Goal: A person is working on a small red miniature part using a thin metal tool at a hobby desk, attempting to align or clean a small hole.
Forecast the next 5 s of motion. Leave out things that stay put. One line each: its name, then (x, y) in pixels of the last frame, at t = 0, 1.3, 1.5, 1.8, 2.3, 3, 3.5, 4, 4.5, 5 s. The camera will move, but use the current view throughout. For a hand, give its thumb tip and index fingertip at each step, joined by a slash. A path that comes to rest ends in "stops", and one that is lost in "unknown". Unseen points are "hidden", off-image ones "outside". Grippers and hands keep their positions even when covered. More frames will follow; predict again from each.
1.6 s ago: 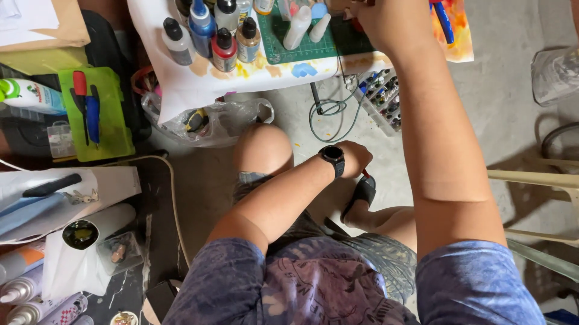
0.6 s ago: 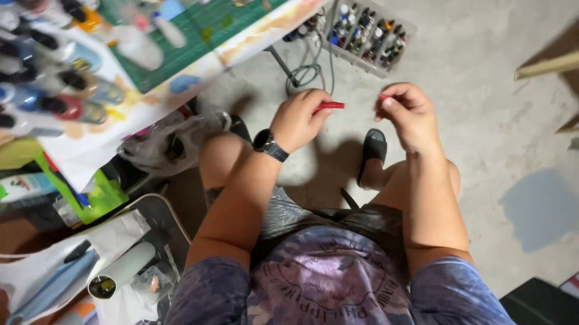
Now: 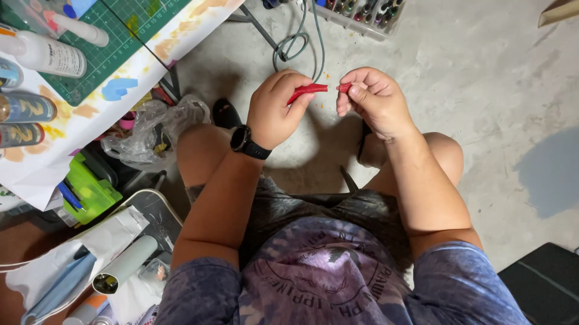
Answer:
red miniature arm: (300, 91) (305, 97) (312, 97) (318, 99) (321, 99) (317, 109) (324, 116) (323, 123) stops
small red miniature hand: (345, 88) (340, 93) (341, 94) (342, 98) (342, 97) (338, 111) (339, 118) (336, 124) stops
left hand: (311, 91)/(310, 81) (317, 97)/(316, 89) (317, 98)/(316, 91) (320, 102)/(319, 96) (320, 102)/(317, 98) (319, 113)/(318, 103) (322, 120)/(323, 113) (321, 125)/(319, 118) stops
right hand: (350, 87)/(344, 80) (345, 92)/(340, 86) (343, 94)/(338, 89) (345, 96)/(339, 94) (345, 95)/(339, 93) (339, 111)/(333, 110) (344, 114)/(337, 123) (337, 119)/(332, 127) stops

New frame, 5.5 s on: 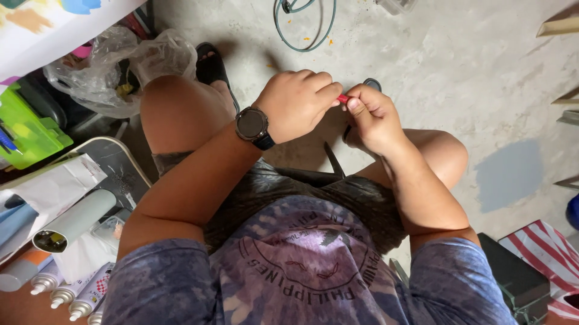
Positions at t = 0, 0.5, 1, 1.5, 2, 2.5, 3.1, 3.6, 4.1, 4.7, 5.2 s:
red miniature arm: (341, 97) (341, 97) (335, 93) (333, 91) (336, 97) (333, 110) (338, 116) (338, 116) (336, 108) stops
small red miniature hand: (348, 100) (348, 100) (346, 97) (349, 97) (348, 100) (345, 113) (348, 118) (346, 117) (345, 110) (344, 106) (343, 105)
left hand: (336, 100)/(331, 94) (336, 98)/(329, 95) (334, 97)/(326, 91) (333, 93)/(323, 91) (333, 97)/(329, 97) (333, 116)/(330, 111) (338, 123)/(333, 117) (335, 119)/(326, 117) (336, 111)/(326, 112) (333, 105)/(328, 109) (331, 104)/(328, 109)
right hand: (347, 97)/(340, 108) (347, 94)/(339, 104) (348, 96)/(344, 105) (353, 97)/(349, 106) (350, 100)/(345, 101) (347, 113)/(344, 116) (351, 118)/(347, 121) (345, 118)/(342, 122) (344, 110)/(340, 115) (343, 105)/(340, 110) (342, 104)/(340, 110)

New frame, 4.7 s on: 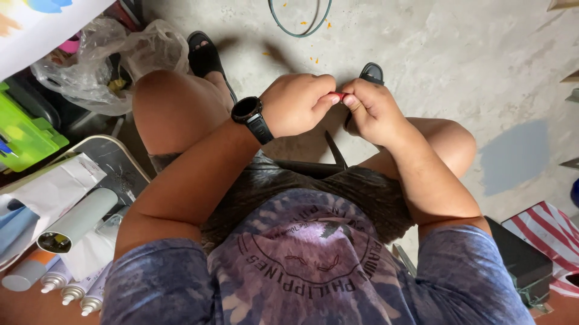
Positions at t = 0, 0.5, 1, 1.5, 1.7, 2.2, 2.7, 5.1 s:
red miniature arm: (337, 95) (336, 94) (340, 88) (330, 76) (327, 90) (330, 95) (334, 91) (353, 54)
small red miniature hand: (344, 96) (343, 95) (345, 88) (363, 67) (364, 65) (366, 61) (366, 61) (373, 44)
left hand: (332, 96)/(328, 100) (331, 94)/(327, 100) (331, 86)/(328, 93) (338, 75)/(342, 78) (343, 73)/(343, 91) (344, 75)/(348, 98) (346, 77)/(344, 91) (343, 63)/(345, 66)
right hand: (343, 95)/(340, 101) (342, 94)/(340, 100) (345, 87)/(343, 91) (352, 80)/(361, 62) (367, 63)/(364, 58) (373, 63)/(362, 53) (372, 62)/(363, 52) unknown

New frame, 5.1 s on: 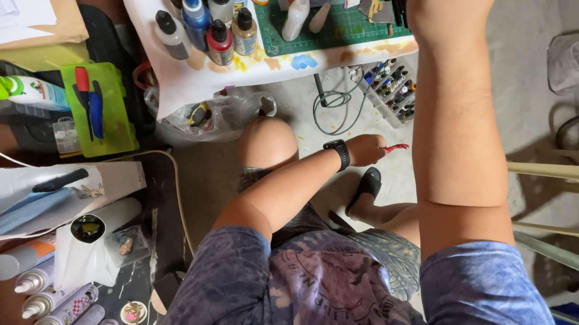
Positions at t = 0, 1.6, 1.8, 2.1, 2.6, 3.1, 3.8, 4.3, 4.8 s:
red miniature arm: (389, 149) (348, 112) (363, 122) (412, 149) (439, 165) stops
small red miniature hand: (404, 146) (349, 74) (364, 83) (412, 113) (440, 131) (441, 130) (442, 131) stops
thin metal tool: hidden hidden hidden (506, 115) (501, 150) (492, 145) (490, 146) (488, 146) (492, 150)
left hand: (383, 152)/(381, 156) (352, 109)/(355, 103) (365, 118)/(367, 114) (412, 142)/(416, 140) (440, 158)/(443, 159) stops

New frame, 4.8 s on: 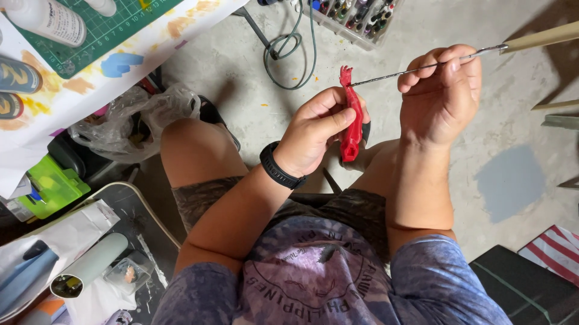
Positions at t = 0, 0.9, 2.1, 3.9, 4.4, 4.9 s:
red miniature arm: (356, 119) (355, 118) (354, 122) (304, 90) (305, 82) (296, 89)
small red miniature hand: (346, 75) (346, 73) (346, 77) hidden (282, 42) (275, 51)
thin metal tool: (429, 65) (445, 70) (431, 66) hidden hidden hidden
left hand: (354, 110)/(360, 109) (353, 111)/(361, 108) (352, 114)/(362, 114) (305, 79)/(312, 82) (302, 75)/(308, 72) (292, 84)/(301, 83)
right hand: (449, 61)/(445, 63) (465, 66)/(460, 69) (451, 61)/(447, 65) unknown

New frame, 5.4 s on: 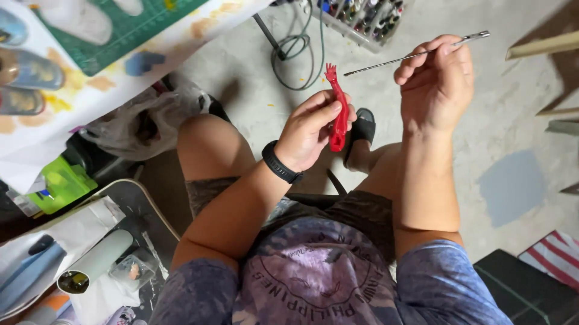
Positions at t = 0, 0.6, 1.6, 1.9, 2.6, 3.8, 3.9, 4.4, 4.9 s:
thin metal tool: (416, 54) (411, 62) (409, 63) (414, 63) (412, 64) (414, 68) (412, 67) stops
right hand: (441, 46)/(432, 51) (434, 54)/(426, 58) (431, 55)/(424, 60) (435, 57)/(428, 59) (435, 56)/(427, 59) (436, 62)/(427, 65) (435, 61)/(426, 64) (431, 61)/(424, 63) (430, 59)/(422, 62)

